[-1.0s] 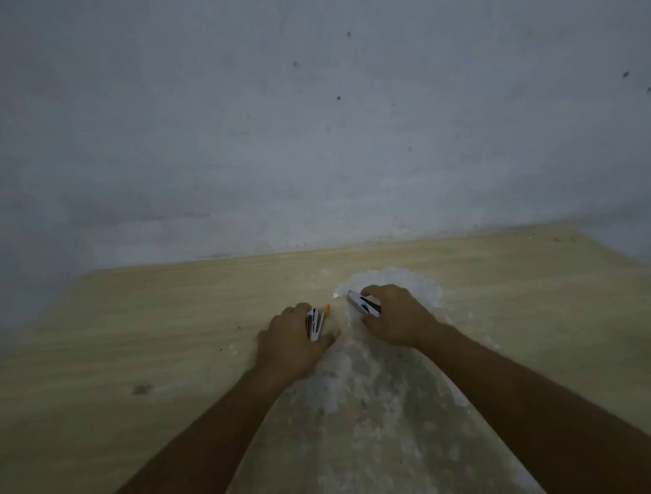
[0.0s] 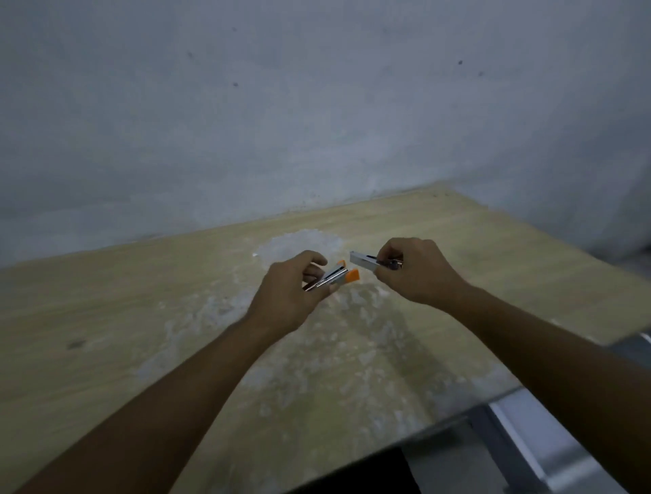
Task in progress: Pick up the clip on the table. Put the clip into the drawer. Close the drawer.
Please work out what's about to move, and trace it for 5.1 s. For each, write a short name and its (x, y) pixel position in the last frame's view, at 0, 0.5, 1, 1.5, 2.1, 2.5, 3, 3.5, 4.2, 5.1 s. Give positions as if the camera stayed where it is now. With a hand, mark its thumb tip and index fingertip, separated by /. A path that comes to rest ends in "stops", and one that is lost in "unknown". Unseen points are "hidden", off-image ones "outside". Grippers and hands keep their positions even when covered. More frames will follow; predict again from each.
metal stapler with orange tips: (331, 278) (521, 371) (591, 422) (575, 445) (551, 429) (551, 429) (551, 429) (551, 429) hidden hidden
metal stapler with blue tips: (373, 262) outside outside outside outside outside outside outside hidden hidden
white desk drawer: (549, 438) (549, 438) (549, 438) (549, 438) (549, 438) (549, 438) (576, 408) (562, 389) (522, 379) (551, 390)
left hand: (335, 284)/(327, 262) (519, 380)/(511, 363) (601, 420)/(576, 407) (528, 428)/(542, 434) (579, 398)/(594, 390) (509, 365)/(497, 339) (518, 381)/(495, 340) (523, 382)/(494, 340) (523, 381)/(498, 341) (518, 379)/(493, 346)
right hand: (379, 267)/(381, 262) (607, 368)/(610, 361) (620, 411)/(619, 403) (584, 404)/(575, 393) (611, 395)/(606, 383) (641, 457)/outside (603, 470)/(638, 438) (576, 418)/(609, 394) (516, 363)/(541, 346) (590, 399)/(574, 385)

